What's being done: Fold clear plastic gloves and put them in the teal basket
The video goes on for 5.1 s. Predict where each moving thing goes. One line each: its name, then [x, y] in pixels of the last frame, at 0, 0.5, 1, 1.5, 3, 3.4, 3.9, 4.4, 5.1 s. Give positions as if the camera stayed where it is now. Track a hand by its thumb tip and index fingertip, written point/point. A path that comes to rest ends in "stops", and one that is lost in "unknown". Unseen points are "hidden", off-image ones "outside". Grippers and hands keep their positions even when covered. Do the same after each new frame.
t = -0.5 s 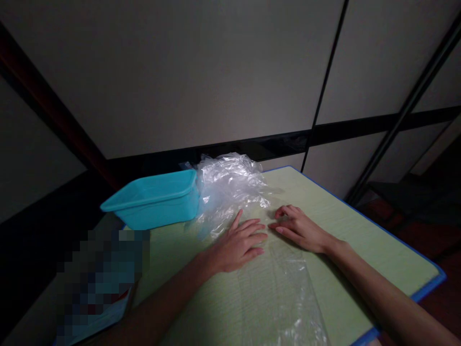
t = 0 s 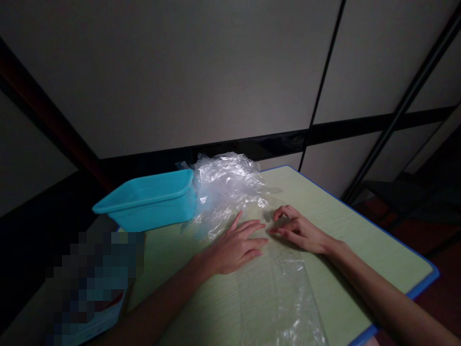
clear plastic glove: [277, 284] [277, 285] [280, 292] [280, 292] [278, 296] [277, 293] [274, 290] [273, 289] [272, 237]
left hand: [260, 253]/[269, 244] [255, 241]/[266, 221] [255, 263]/[247, 220] [257, 259]/[247, 220] [246, 228]/[269, 240] [241, 224]/[270, 242] [238, 221]/[266, 239] [237, 220]/[267, 242] [239, 216]/[265, 235]
right hand: [278, 233]/[273, 239] [280, 229]/[272, 232] [301, 249]/[285, 242] [302, 253]/[287, 246] [291, 239]/[297, 261] [284, 248]/[294, 267] outside/[289, 320] outside/[293, 341] [290, 217]/[287, 225]

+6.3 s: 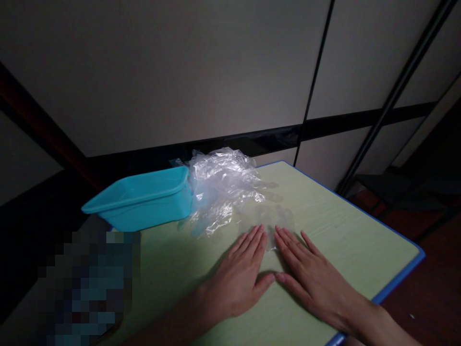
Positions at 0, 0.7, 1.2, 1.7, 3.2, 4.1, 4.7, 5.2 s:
clear plastic glove: [268, 227] [269, 228] [270, 229] [269, 230] [266, 232] [264, 230] [266, 229] [265, 243]
left hand: [276, 276]/[271, 235] [275, 280]/[273, 240] [253, 269]/[257, 241] [248, 267]/[255, 239] [241, 261]/[246, 243] [243, 261]/[252, 246] [241, 253]/[250, 251] [229, 224]/[230, 234]
right hand: [279, 278]/[272, 237] [286, 291]/[279, 245] [302, 259]/[296, 260] [300, 257]/[302, 264] [297, 251]/[298, 259] [299, 243]/[297, 251] [298, 237]/[291, 241] [293, 232]/[295, 238]

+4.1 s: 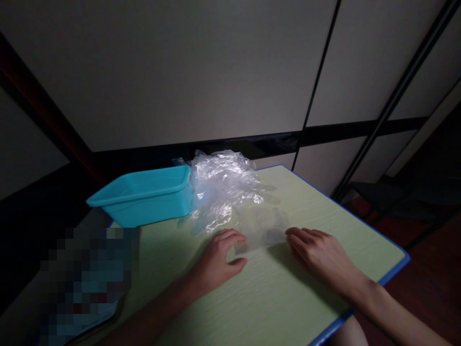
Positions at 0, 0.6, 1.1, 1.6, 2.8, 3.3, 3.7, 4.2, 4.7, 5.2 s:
clear plastic glove: [262, 231] [263, 229] [263, 241] [259, 259] [269, 252] [268, 248] [268, 250] [268, 248] [265, 250] [257, 258]
left hand: [241, 259]/[250, 245] [239, 251]/[248, 250] [230, 222]/[230, 232] unknown
right hand: [295, 244]/[292, 252] [294, 238]/[287, 241] [290, 232]/[291, 238] [288, 246]/[288, 254] [311, 280]/[297, 256] [310, 280]/[297, 251] [307, 279]/[295, 249] [303, 280]/[296, 247] [314, 264]/[304, 246] [267, 219]/[262, 228]

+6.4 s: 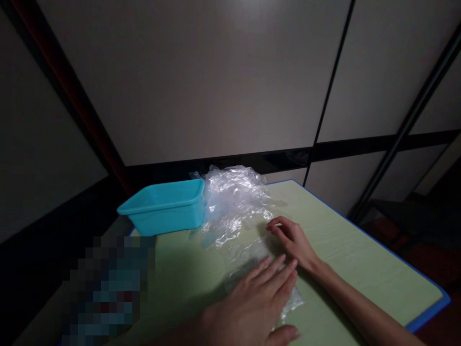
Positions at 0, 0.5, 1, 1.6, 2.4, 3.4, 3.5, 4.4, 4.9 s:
clear plastic glove: [261, 271] [253, 288] [253, 291] [266, 291] [266, 285] [263, 280] [264, 280] [254, 262] [253, 257]
left hand: [297, 338]/[298, 280] [259, 310]/[250, 254] [253, 311]/[245, 254] [237, 255]/[240, 240] [232, 244]/[243, 247] [235, 246]/[246, 248] [235, 246]/[246, 248] [229, 253]/[228, 253] [227, 254]/[224, 248]
right hand: [272, 227]/[269, 230] [254, 278]/[247, 245] [253, 281]/[248, 245] [277, 237]/[268, 246] [286, 262]/[289, 274] [308, 300]/[292, 293] [305, 295]/[288, 285] [282, 253]/[277, 251] [283, 251]/[277, 239]

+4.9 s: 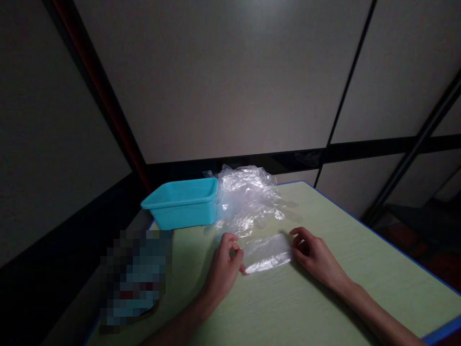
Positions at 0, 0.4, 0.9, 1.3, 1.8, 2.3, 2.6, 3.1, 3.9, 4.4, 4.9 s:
clear plastic glove: [267, 254] [266, 254] [271, 261] [269, 258] [270, 259] [273, 260] [276, 261] [272, 259] [276, 275] stops
left hand: [242, 249]/[239, 244] [242, 250]/[239, 244] [252, 258]/[257, 243] [305, 295]/[295, 252] [311, 304]/[298, 255] [296, 297]/[281, 248] [298, 299]/[280, 247] [269, 283]/[261, 243] [239, 259]/[252, 237] [270, 298]/[262, 257] [271, 302]/[271, 267]
right hand: [297, 250]/[290, 237] [298, 255]/[282, 231] [313, 255]/[299, 255] [310, 256]/[294, 256] [306, 256]/[297, 256] [287, 272]/[277, 246] [285, 272]/[279, 245] [285, 272]/[280, 245] [313, 288]/[301, 281] [310, 299]/[307, 311] [307, 305]/[304, 313]

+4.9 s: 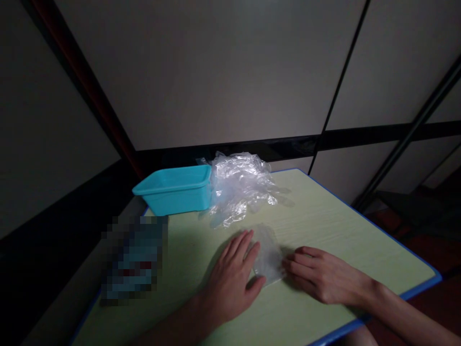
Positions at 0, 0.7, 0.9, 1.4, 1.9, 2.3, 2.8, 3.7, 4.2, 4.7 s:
clear plastic glove: [265, 256] [267, 246] [267, 242] [262, 237] [259, 240] [259, 240] [260, 241] [262, 242] [262, 240] [262, 233]
left hand: [260, 277]/[261, 247] [256, 264]/[265, 261] [257, 254]/[261, 262] [250, 241]/[247, 237] [245, 242]/[242, 223] [244, 243]/[246, 227] [254, 260]/[257, 233] [258, 264]/[264, 236] [255, 260]/[254, 225] [255, 248]/[255, 240]
right hand: [292, 278]/[290, 285] [288, 256]/[283, 258] [282, 256]/[281, 251] [270, 226]/[271, 217] [257, 270]/[248, 234] [259, 265]/[251, 228] [261, 264]/[254, 228] [260, 268]/[254, 231] [275, 252]/[271, 252] [274, 232]/[271, 236]

